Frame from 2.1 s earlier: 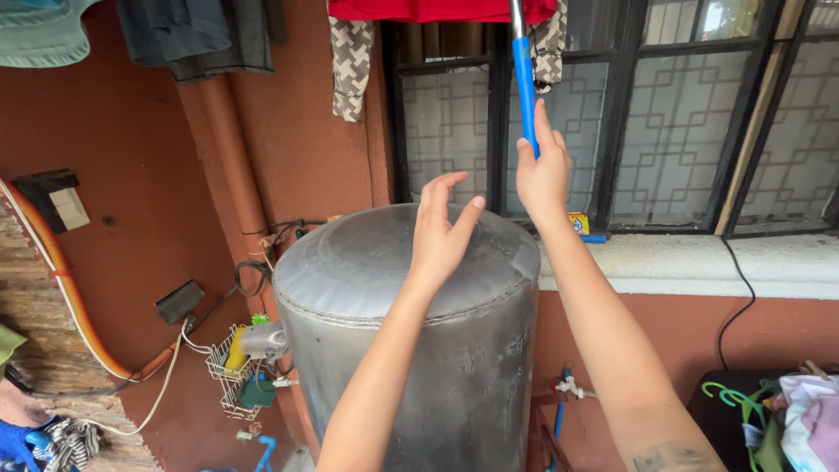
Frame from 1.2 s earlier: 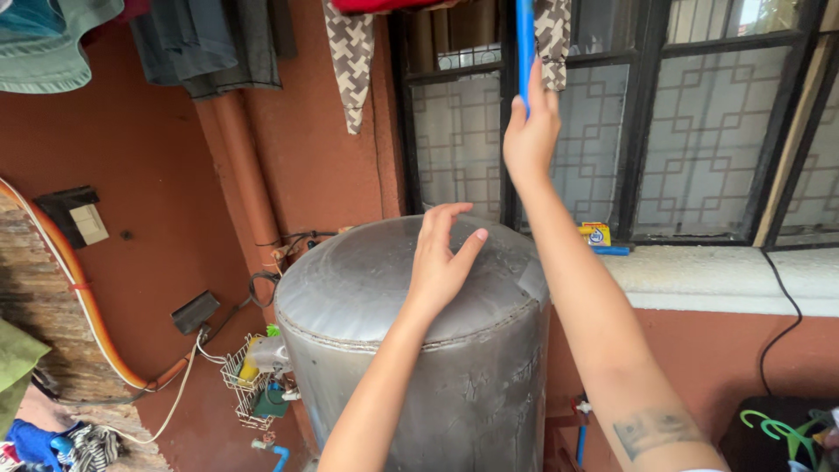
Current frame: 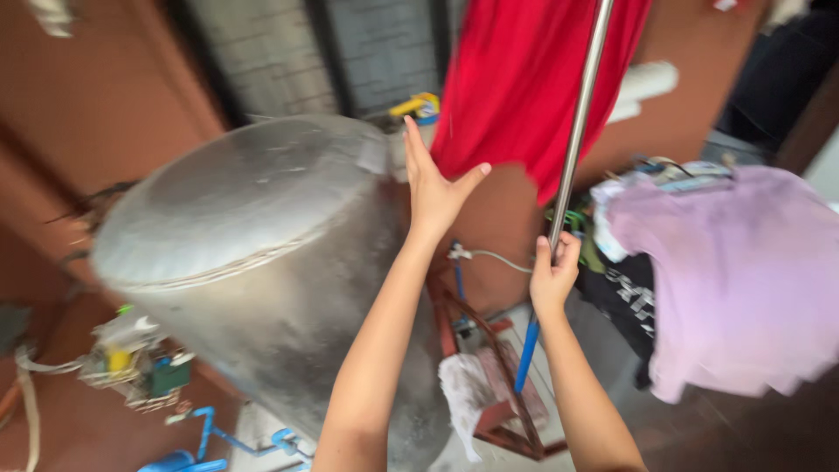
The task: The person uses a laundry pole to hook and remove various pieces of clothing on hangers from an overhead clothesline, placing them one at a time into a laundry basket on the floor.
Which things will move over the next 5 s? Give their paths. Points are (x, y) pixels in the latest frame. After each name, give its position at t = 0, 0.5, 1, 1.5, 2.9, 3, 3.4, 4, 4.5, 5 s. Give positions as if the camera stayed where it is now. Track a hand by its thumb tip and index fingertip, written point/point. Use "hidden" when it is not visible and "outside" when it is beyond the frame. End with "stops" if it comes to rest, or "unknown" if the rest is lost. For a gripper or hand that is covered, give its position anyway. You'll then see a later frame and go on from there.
metal laundry pole with blue handle: (572, 157) (660, 201) (706, 250) (683, 300) outside outside outside outside outside (503, 96)
red sleeveless jersey on hanger: (537, 79) (639, 114) (709, 232) (693, 253) (592, 181) stops
red T-shirt on hanger: hidden hidden hidden hidden hidden outside outside hidden hidden (418, 4)
left hand: (487, 168)/(402, 119) (673, 214)/(653, 196) (650, 265)/(649, 260) (658, 315)/(638, 294) (285, 97)/(266, 68) (282, 89)/(262, 62) (286, 76)/(265, 52) (280, 91)/(260, 69) (291, 128)/(271, 105) (421, 143)/(338, 101)
right hand: (543, 244)/(553, 242) (641, 341)/(653, 343) (693, 354)/(702, 355) (681, 409)/(681, 416) outside outside outside outside outside (491, 224)/(505, 215)

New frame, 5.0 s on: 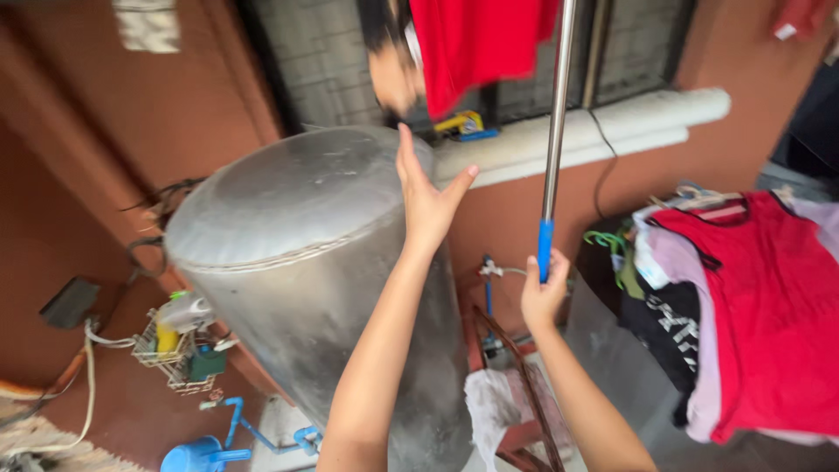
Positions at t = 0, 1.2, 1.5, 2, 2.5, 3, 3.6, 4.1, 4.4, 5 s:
metal laundry pole with blue handle: (556, 131) (745, 328) (675, 336) (488, 180) (403, 23) outside outside outside outside outside
red T-shirt on hanger: (482, 46) (786, 265) (604, 219) stops
houndstooth garment on hanger: (148, 24) (148, 24) (148, 24) (148, 24) (148, 24) (148, 24) (148, 24) (148, 24) (148, 24) outside
left hand: (474, 170)/(402, 128) (692, 343)/(649, 326) (699, 425)/(685, 409) (516, 233)/(513, 227) (405, 176)/(386, 146) (370, 109)/(353, 84) (370, 97)/(353, 71) (369, 100)/(352, 72) (362, 105)/(346, 78) (361, 109)/(347, 83)
right hand: (534, 254)/(549, 246) (747, 403)/(758, 412) (676, 430)/(674, 435) (511, 378)/(516, 364) (414, 81)/(420, 33) outside outside outside outside outside

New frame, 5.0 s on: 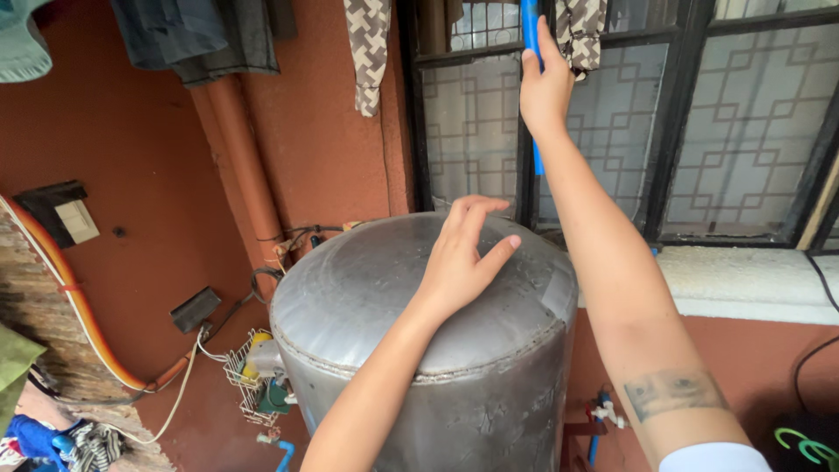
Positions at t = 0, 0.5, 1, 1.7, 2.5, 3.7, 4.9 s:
metal laundry pole with blue handle: (530, 29) (582, 65) (792, 297) outside outside outside (228, 279)
houndstooth garment on hanger: (368, 50) (380, 59) (469, 180) outside outside hidden hidden
left hand: (514, 241)/(502, 205) (501, 255)/(488, 220) (578, 305)/(498, 235) outside outside outside (244, 398)/(197, 342)
right hand: (530, 53)/(546, 16) (580, 101)/(598, 64) (750, 442)/(800, 422) outside outside outside (259, 463)/(257, 439)

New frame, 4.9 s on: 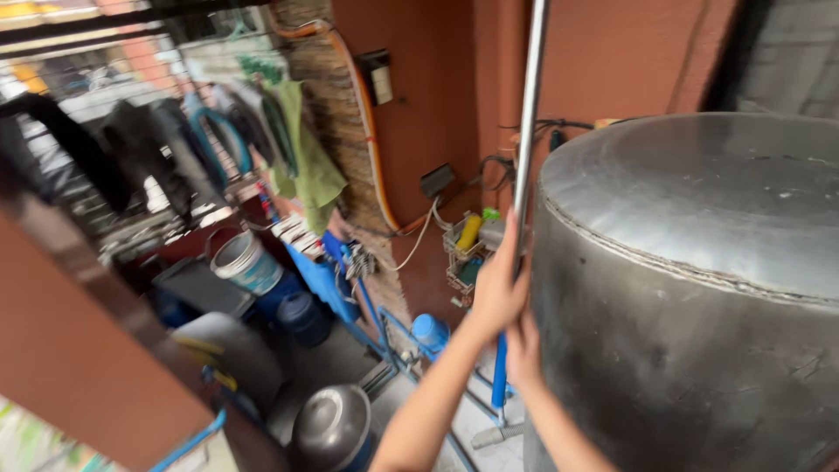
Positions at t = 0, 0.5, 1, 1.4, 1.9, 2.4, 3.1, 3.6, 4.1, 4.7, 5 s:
metal laundry pole with blue handle: (524, 164) (477, 148) (423, 19) outside (423, 4) (373, 6) (386, 33) (411, 17) (412, 25) outside outside
left hand: (527, 259)/(510, 205) (455, 222)/(442, 162) (437, 163)/(465, 165) (427, 135)/(443, 118) (390, 163)/(399, 146) (352, 172)/(355, 154) (351, 180)/(353, 158) (373, 187)/(374, 166) (376, 182)/(377, 162) (382, 194)/(381, 175) (381, 196)/(381, 179)
right hand: (507, 315)/(504, 299) (471, 263)/(487, 238) (423, 71)/(442, 17) outside (426, 51)/(445, 17) outside (377, 8)/outside (406, 4)/outside (411, 17)/outside outside outside

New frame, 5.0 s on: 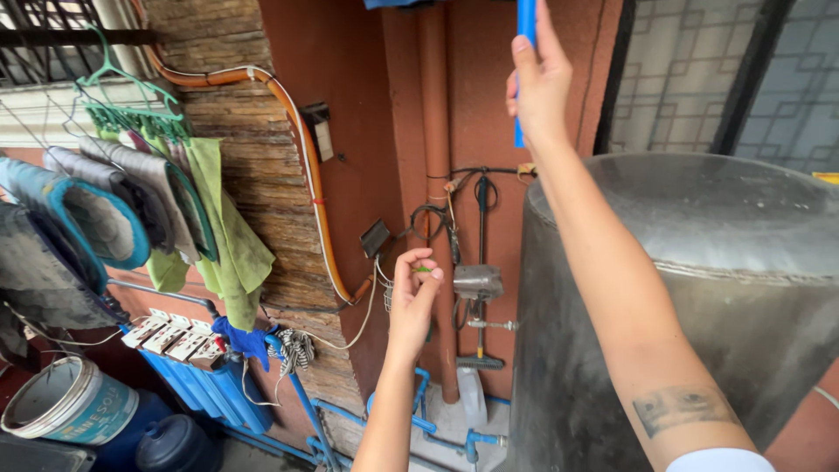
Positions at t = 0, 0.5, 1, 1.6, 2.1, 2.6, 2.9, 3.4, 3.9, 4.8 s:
metal laundry pole with blue handle: (526, 29) (685, 212) outside outside outside outside (611, 244) (521, 126) (514, 43) (510, 57)
left hand: (440, 275)/(431, 254) (553, 305)/(539, 272) outside/(808, 265) outside outside outside (575, 450)/(583, 439) (485, 292)/(448, 252) (471, 268)/(434, 233) (459, 271)/(425, 240)
right hand: (520, 40)/(541, 0) (635, 271)/(655, 258) outside outside outside outside (591, 465)/(587, 435) (528, 208)/(533, 168) (520, 67)/(520, 32) (513, 84)/(517, 49)

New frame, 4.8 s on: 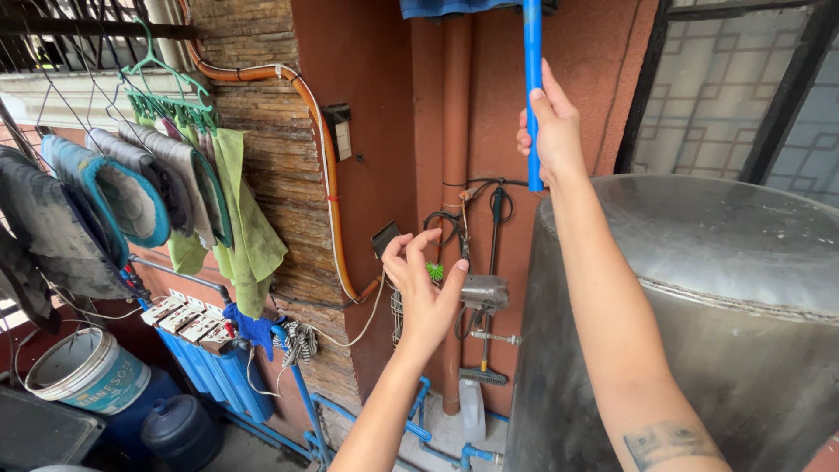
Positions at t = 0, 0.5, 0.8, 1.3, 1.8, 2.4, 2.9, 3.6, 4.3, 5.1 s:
metal laundry pole with blue handle: (534, 66) (539, 45) (548, 37) (642, 113) outside outside outside outside (554, 80) (563, 9)
dark gray shorts on hanger: hidden hidden hidden hidden (724, 172) outside outside outside hidden hidden
left hand: (463, 264)/(434, 232) (460, 266)/(432, 237) (454, 271)/(427, 243) (521, 290)/(492, 251) (746, 277)/(646, 209) outside outside outside (448, 227)/(426, 209) (440, 224)/(415, 203)
right hand: (535, 91)/(542, 59) (541, 60)/(547, 29) (551, 45)/(560, 12) (621, 162)/(648, 127) outside outside outside outside (543, 88)/(566, 46) (554, 4)/outside

